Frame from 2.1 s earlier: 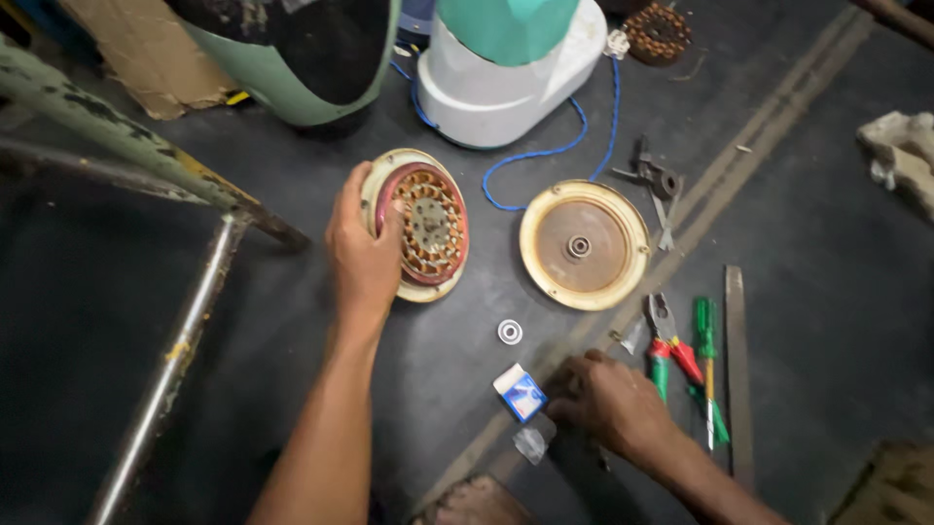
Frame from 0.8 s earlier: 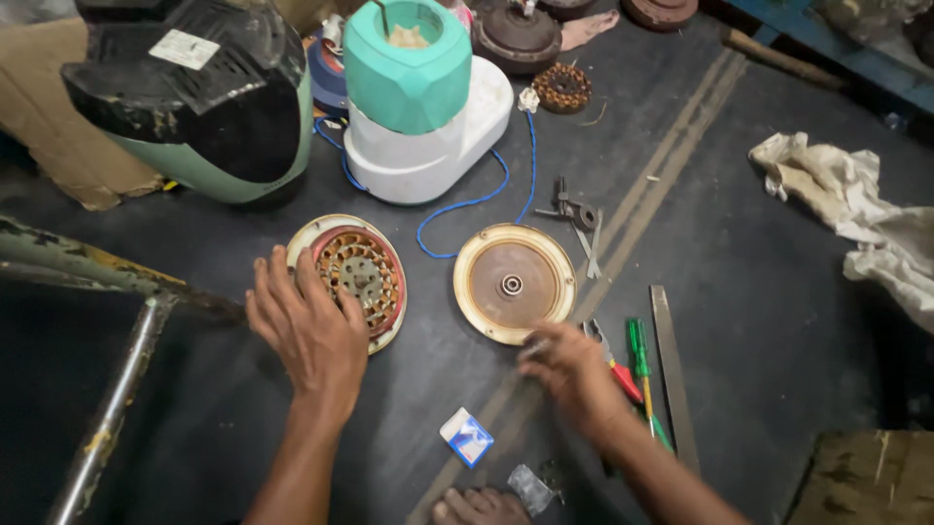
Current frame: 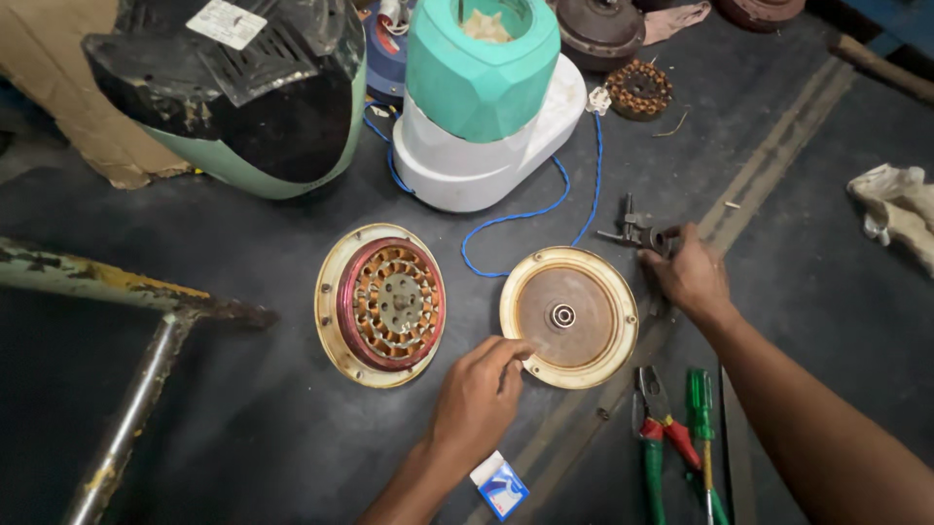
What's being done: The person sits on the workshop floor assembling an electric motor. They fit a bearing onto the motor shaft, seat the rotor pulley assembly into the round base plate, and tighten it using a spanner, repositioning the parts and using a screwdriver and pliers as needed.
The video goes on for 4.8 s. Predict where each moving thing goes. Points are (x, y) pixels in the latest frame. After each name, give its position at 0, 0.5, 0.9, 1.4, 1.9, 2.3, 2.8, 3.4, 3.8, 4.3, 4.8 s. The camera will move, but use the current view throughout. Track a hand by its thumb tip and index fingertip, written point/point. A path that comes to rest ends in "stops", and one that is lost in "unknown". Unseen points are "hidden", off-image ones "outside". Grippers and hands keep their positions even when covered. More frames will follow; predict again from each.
small steel ball bearing: hidden hidden (608, 333) (543, 335) (546, 337) (560, 353) (540, 339) (584, 396) (575, 381) (563, 360) (551, 339)
metal cup-shaped sleeve: (664, 242) (597, 328) (545, 339) (539, 339) (541, 342) (549, 352) (532, 339) (512, 336) (509, 331) (509, 330) (524, 341)
left hand: (517, 361)/(529, 348) (548, 357)/(553, 325) (527, 342)/(548, 323) (524, 345)/(545, 329) (526, 344)/(548, 334) (531, 352)/(552, 348) (518, 342)/(532, 344) (507, 336)/(521, 334) (500, 329)/(514, 336) (494, 327)/(509, 331) (516, 343)/(523, 336)
right hand: (642, 254)/(673, 238) (627, 323)/(617, 329) (612, 338)/(588, 308) (547, 365)/(551, 316) (553, 361)/(551, 334) (558, 375)/(549, 324) (538, 363)/(544, 327) (580, 333)/(587, 357) (513, 465)/(513, 455) outside/(512, 508) (551, 359)/(549, 318)

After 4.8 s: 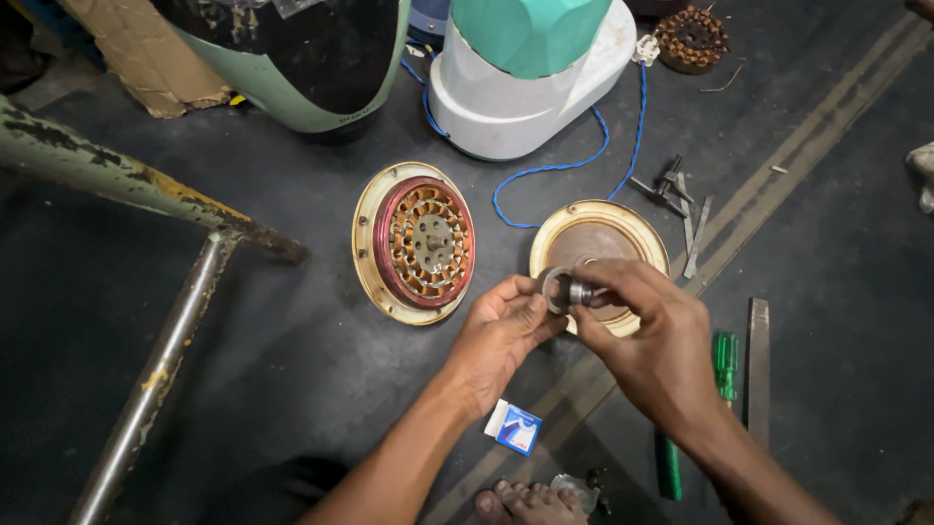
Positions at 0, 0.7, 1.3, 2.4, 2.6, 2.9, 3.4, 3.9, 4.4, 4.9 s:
round cream cover plate with brown centre: (600, 265) (600, 265) (600, 265) (600, 265) (599, 271) (595, 277) (583, 278) (583, 277) (591, 275) (599, 268)
small steel ball bearing: (579, 293) (563, 287) (573, 298) (742, 307) stops
metal cup-shaped sleeve: (556, 289) (555, 287) hidden (590, 322) (604, 273) (600, 276) (594, 268) stops
T-handled bearing puller: (667, 185) (667, 185) (667, 185) (667, 185) (667, 185) (667, 185) (667, 185) (667, 185) (654, 196) (656, 250)
left hand: (542, 296)/(550, 291) (544, 296)/(558, 290) (570, 322)/(568, 302) (576, 366)/(571, 276) (561, 339)/(526, 264) (548, 343)/(501, 270) (536, 306)/(507, 273) (521, 290)/(518, 296) (533, 281)/(515, 241) (604, 307)/(598, 270)
right hand: (579, 311)/(581, 270) (563, 308)/(562, 272) (618, 297)/(590, 300) (567, 334)/(583, 302) (580, 295)/(602, 246) (574, 307)/(596, 250) (562, 289)/(597, 230) (571, 291)/(598, 233) (644, 222)/(655, 177) (620, 283)/(636, 246)

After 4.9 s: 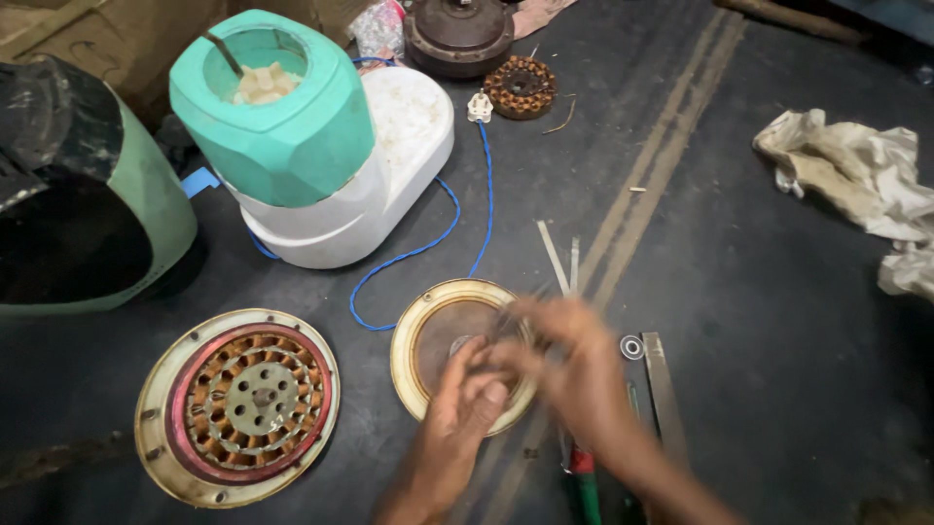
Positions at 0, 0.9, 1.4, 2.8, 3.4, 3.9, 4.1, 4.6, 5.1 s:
T-handled bearing puller: (511, 328) (510, 420) (484, 408) (493, 350) (478, 370) (481, 350) (481, 352) (501, 384) (494, 373)
thin flat metal strip: (575, 265) (575, 265) (580, 274) (596, 419) (650, 396) (678, 470) (649, 441) (569, 362) (581, 370)
left hand: (497, 386)/(489, 340) (477, 397)/(489, 410) (455, 384)/(465, 417) (527, 374)/(515, 355) (500, 365)/(490, 349) (486, 374)/(464, 351) (490, 378)/(465, 347) (502, 386)/(494, 361) (484, 348)/(479, 332)
right hand: (508, 353)/(513, 310) (512, 368)/(522, 404) (591, 314)/(600, 304) (665, 419)/(652, 392) (730, 401)/(739, 382) (722, 390)/(709, 386) (642, 406)/(635, 402) (524, 365)/(533, 320) (504, 340)/(509, 346)

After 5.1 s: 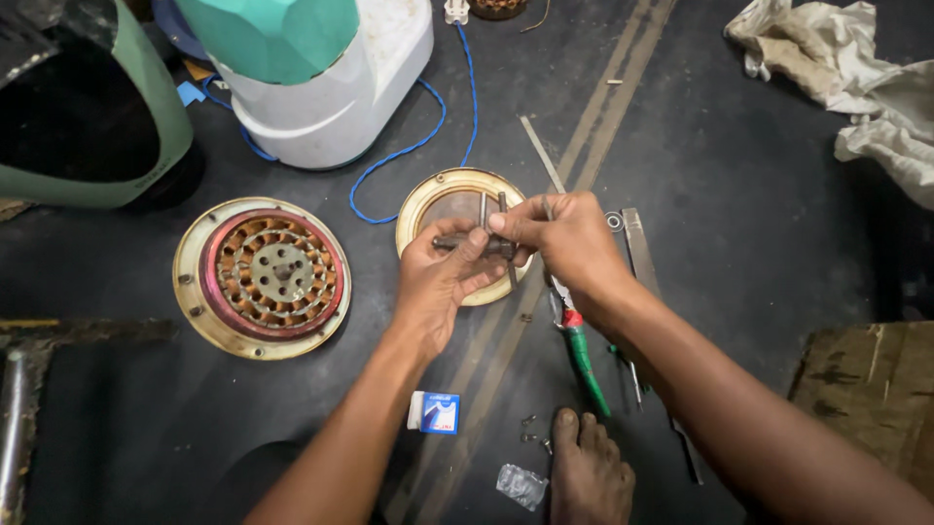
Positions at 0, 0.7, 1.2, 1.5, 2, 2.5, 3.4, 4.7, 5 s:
T-handled bearing puller: (489, 245) (489, 248) (486, 245) (496, 251) (487, 250) (487, 254) (517, 254) (555, 248) (556, 247)
thin flat metal strip: (565, 218) (584, 217) (579, 220) (583, 242) (546, 251) (529, 263) hidden (610, 257) (607, 234)
left hand: (478, 235)/(472, 227) (471, 235)/(483, 237) (467, 230)/(478, 234) (474, 237)/(483, 236) (469, 241)/(459, 217) (466, 237)/(464, 226) (492, 233)/(504, 234) (513, 267)/(499, 205) (518, 284)/(519, 211)
right hand: (496, 222)/(501, 230) (631, 200)/(627, 194) (625, 205)/(617, 202) (585, 242)/(576, 239) (558, 255)/(551, 250) (540, 279)/(532, 258) (534, 273)/(533, 248) (569, 258)/(581, 230) (569, 254)/(575, 220)

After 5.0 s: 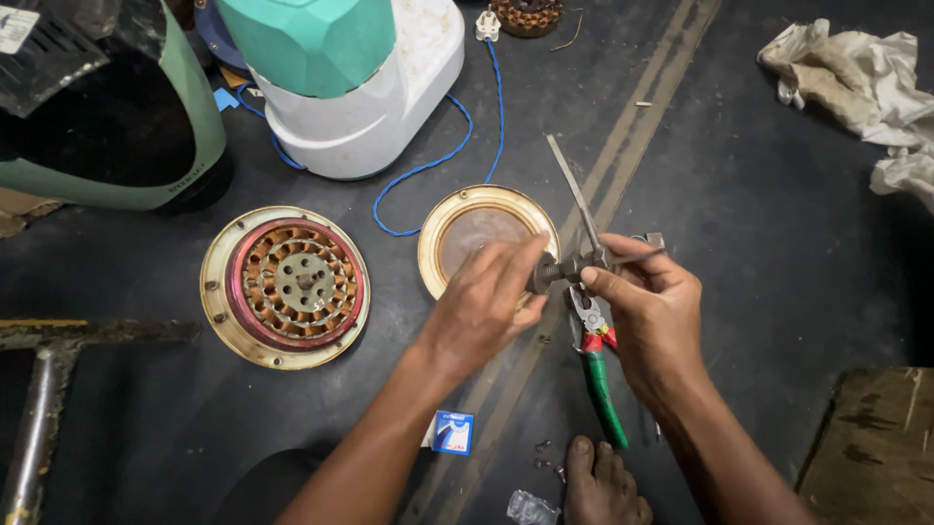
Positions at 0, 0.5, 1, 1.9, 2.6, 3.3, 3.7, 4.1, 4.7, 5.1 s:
round cream cover plate with brown centre: (487, 251) (487, 251) (487, 251) (487, 251) (487, 251) (487, 251) (492, 253) (507, 253) stops
metal cup-shaped sleeve: (544, 273) (550, 275) (576, 263) (540, 262) (516, 253) (558, 265) (536, 248) (527, 252) (524, 246) (507, 255)
T-handled bearing puller: (578, 268) (584, 272) (605, 263) (568, 270) (544, 257) (585, 270) (561, 246) (549, 252) (542, 237) (522, 244)
thin flat metal strip: (632, 258) (636, 273) (663, 272) hidden (620, 282) (665, 285) (627, 250) (599, 253) (594, 217) (560, 227)
left hand: (538, 303)/(544, 232) (551, 309)/(559, 244) (534, 264)/(544, 248) (527, 268)/(526, 244) (498, 247)/(504, 236) (528, 271)/(534, 254) (471, 240)/(476, 236) (468, 263)/(450, 259) (483, 256)/(468, 256) (464, 264)/(449, 264)
right hand: (592, 276)/(599, 242) (553, 291)/(581, 250) (583, 281)/(608, 237) (616, 267)/(607, 288) (570, 324)/(575, 244) (544, 291)/(558, 240) (525, 272)/(533, 231) (520, 275)/(530, 235) (525, 270)/(535, 238) (519, 276)/(511, 216)

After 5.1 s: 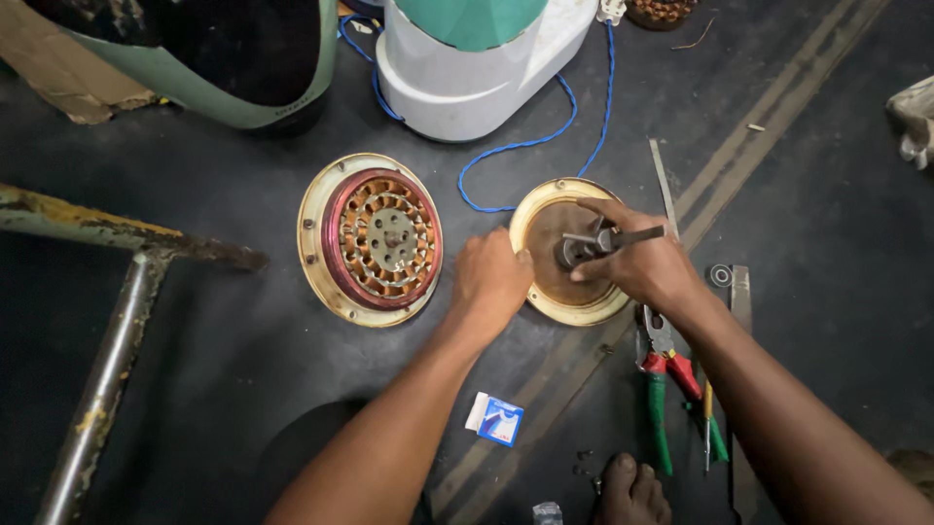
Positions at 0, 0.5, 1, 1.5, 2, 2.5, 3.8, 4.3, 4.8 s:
thin flat metal strip: (636, 236) (610, 242) (600, 228) stops
pliers with red and green handles: (664, 363) (664, 363) (656, 361) (745, 329) (652, 266) (685, 260) (654, 273) (651, 267) (666, 266)
green-handled screwdriver: (708, 386) (708, 386) (715, 352) (641, 366) stops
left hand: (525, 252)/(508, 248) (607, 262)/(610, 237) (601, 250)/(593, 217) (595, 254)/(581, 219) (592, 255)/(588, 217) (594, 252)/(583, 220) (589, 244)/(586, 216) stops
right hand: (581, 277)/(585, 213) (650, 292)/(661, 237) (641, 395)/(670, 362) (745, 353)/(712, 321) (623, 338)/(653, 221) (642, 325)/(680, 215) (625, 343)/(647, 229) (625, 340)/(648, 233) (636, 330)/(665, 228)

